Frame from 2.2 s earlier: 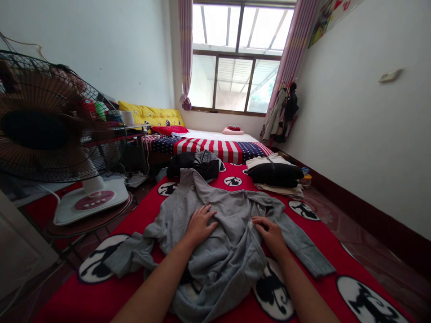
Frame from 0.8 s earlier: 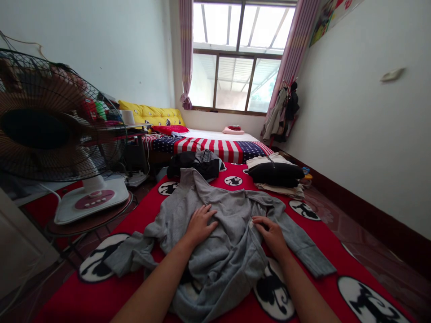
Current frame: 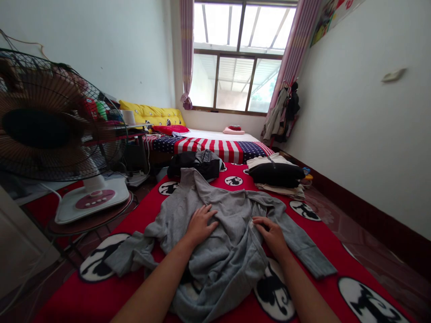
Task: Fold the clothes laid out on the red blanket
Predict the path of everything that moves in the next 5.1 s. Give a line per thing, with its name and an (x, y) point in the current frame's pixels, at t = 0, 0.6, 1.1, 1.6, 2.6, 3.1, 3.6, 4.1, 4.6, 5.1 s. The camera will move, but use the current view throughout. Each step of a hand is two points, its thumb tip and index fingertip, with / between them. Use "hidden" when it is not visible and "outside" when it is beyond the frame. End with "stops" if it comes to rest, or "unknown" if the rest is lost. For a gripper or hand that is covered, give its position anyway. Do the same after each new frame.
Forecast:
gray long-sleeved shirt: (218, 240) (218, 240) (218, 240) (217, 241) (224, 224) (226, 227) (221, 224) (219, 221) (222, 222) (218, 218)
right hand: (256, 224)/(253, 224) (257, 225)/(253, 224) (257, 224)/(253, 224) (260, 210)/(257, 205) (260, 181)/(261, 179) (249, 194)/(249, 188) (258, 213)/(254, 206) (266, 219)/(265, 215) (285, 229)/(282, 228) (242, 249)/(240, 240)

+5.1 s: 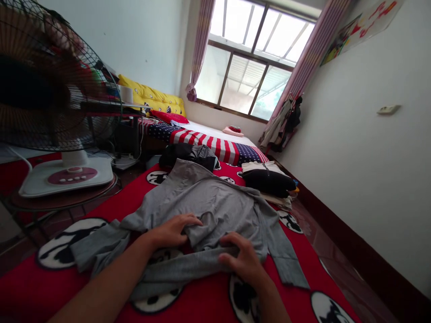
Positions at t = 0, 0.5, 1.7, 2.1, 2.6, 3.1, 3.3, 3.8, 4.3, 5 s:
gray long-sleeved shirt: (205, 217) (205, 222) (198, 229) (201, 227) (193, 232) (189, 229) (190, 227) (189, 230) (203, 233) (203, 228)
left hand: (185, 239)/(204, 226) (179, 237)/(192, 242) (125, 207)/(121, 200) (193, 247)/(195, 246) (214, 237)/(219, 231) (220, 246)/(226, 231) (221, 247)/(226, 232) (221, 249)/(226, 231) (204, 211)/(209, 203) (183, 163)/(185, 161)
right hand: (225, 252)/(224, 243) (241, 257)/(250, 271) (202, 266)/(199, 270) (205, 264)/(200, 266) (262, 237)/(268, 233) (284, 236)/(278, 230) (287, 244)/(281, 238) (234, 222)/(235, 210) (228, 207)/(225, 205) (230, 207)/(226, 206)

